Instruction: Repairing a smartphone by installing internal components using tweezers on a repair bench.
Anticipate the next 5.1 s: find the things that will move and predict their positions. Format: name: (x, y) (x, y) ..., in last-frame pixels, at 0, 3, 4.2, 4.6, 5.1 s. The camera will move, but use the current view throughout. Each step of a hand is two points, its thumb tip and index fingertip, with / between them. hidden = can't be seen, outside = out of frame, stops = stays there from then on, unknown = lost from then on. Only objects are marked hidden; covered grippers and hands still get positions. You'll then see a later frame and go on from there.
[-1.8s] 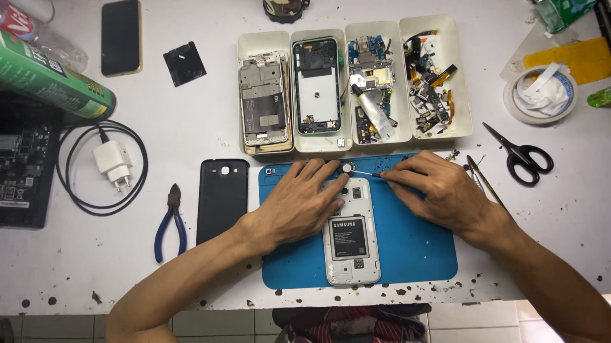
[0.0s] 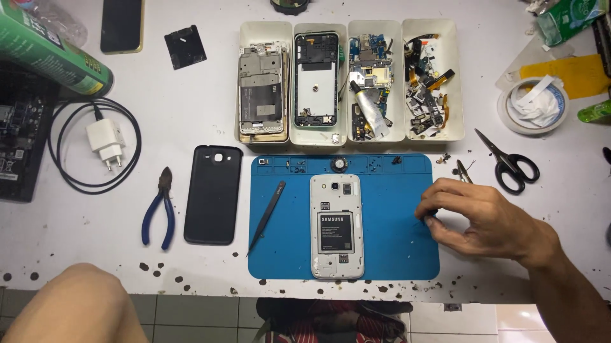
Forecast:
small black-handled screwdriver: (426, 215) (449, 193) (395, 191) stops
right hand: (427, 224)/(416, 216) (454, 210)/(425, 176) (383, 199)/(378, 163) (384, 196)/(378, 168) (384, 189)/(375, 168)

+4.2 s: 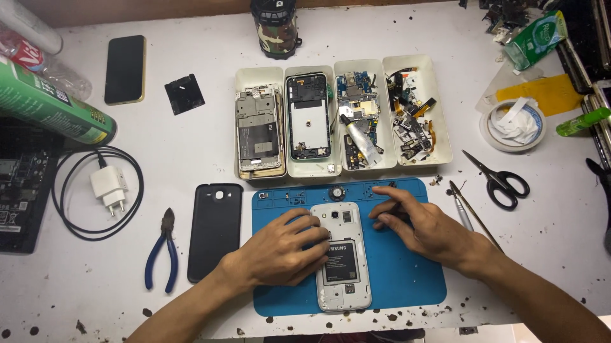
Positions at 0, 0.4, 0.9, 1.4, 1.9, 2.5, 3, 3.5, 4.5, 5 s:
small black-handled screwdriver: (393, 215) (392, 213) (389, 215) (392, 212) (383, 229) (375, 250) (374, 236) (386, 255) (389, 201) (385, 200)
left hand: (331, 257)/(326, 247) (330, 257)/(325, 246) (327, 252)/(326, 247) (322, 246)/(321, 243) (317, 234)/(321, 225) (317, 235)/(321, 224) (333, 258)/(341, 231) (330, 259)/(340, 228) (329, 258)/(339, 228) (311, 224)/(316, 214)
right hand: (383, 224)/(374, 188) (384, 220)/(374, 194) (382, 214)/(372, 194) (384, 210)/(374, 193) (370, 209)/(359, 188) (372, 262)/(371, 245) (379, 254)/(374, 250) (391, 257)/(385, 251) (381, 211)/(377, 201) (389, 201)/(390, 190)

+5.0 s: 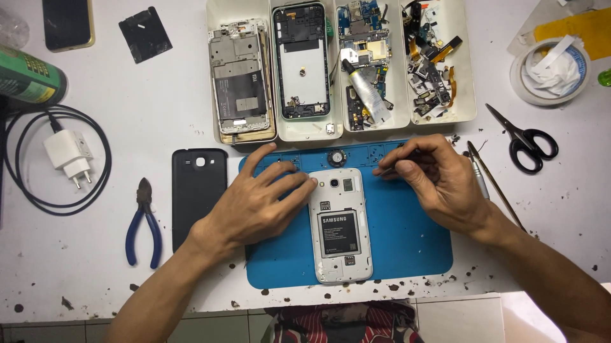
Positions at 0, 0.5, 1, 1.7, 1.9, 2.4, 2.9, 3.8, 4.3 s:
small black-handled screwdriver: (396, 168) (565, 117) (521, 180) (496, 182) (382, 151) (376, 146) (377, 148) (377, 150) (373, 157)
silver precision screwdriver: (480, 179) (480, 179) (490, 171) (521, 176) stops
thin brown brush: (497, 189) (497, 189) (480, 152) (517, 184) stops
left hand: (307, 194)/(314, 183) (297, 177)/(301, 180) (296, 177)/(301, 175) (300, 178)/(305, 176) (297, 183)/(309, 181) (295, 183)/(308, 182) (297, 188)/(311, 182) (299, 191)/(312, 184) (299, 193)/(313, 187)
right hand: (401, 168)/(401, 155) (528, 115)/(524, 115) (491, 187)/(502, 173) (490, 188)/(471, 165) (387, 160)/(371, 160) (372, 149)/(363, 145) (369, 153)/(365, 145) (379, 145)/(376, 136) (370, 152)/(374, 145)

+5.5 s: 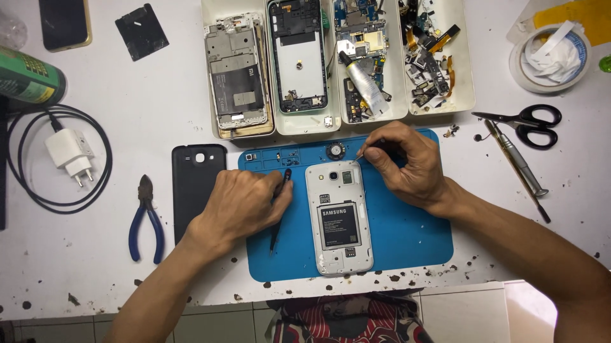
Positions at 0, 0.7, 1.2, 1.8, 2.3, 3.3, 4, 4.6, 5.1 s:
small black-handled screwdriver: (375, 148) (372, 146) (366, 160) (367, 161) (363, 159) (368, 162) stops
black tweezers: (279, 212) (281, 212) (277, 222) (274, 239) stops
left hand: (284, 179)/(273, 197) (282, 178)/(273, 194) (291, 176)/(280, 188) (303, 191)/(317, 183) (304, 187)/(318, 178) (353, 163)/(353, 132) (300, 189)/(311, 185) stops
right hand: (367, 144)/(367, 139) (363, 145)/(362, 143) (353, 159)/(349, 152) (354, 160)/(349, 155) (353, 158)/(348, 155) (355, 160)/(352, 150) (351, 160)/(356, 153) (356, 157)/(358, 151) (356, 161)/(357, 157)

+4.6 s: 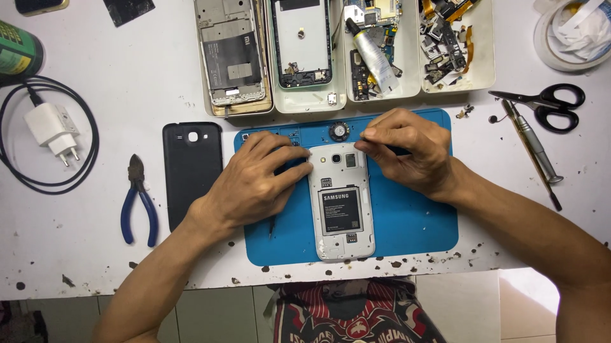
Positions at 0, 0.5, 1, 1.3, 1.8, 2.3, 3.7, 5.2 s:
left hand: (297, 172)/(311, 169) (298, 171)/(312, 170) (297, 167)/(313, 169) (295, 166)/(312, 168) (295, 168)/(315, 167) (298, 172)/(314, 165) (297, 170)/(314, 166) (256, 140)/(284, 130)
right hand: (361, 139)/(364, 133) (361, 144)/(363, 139) (362, 145)/(362, 140) (360, 144)/(359, 140) (356, 147)/(351, 142) stops

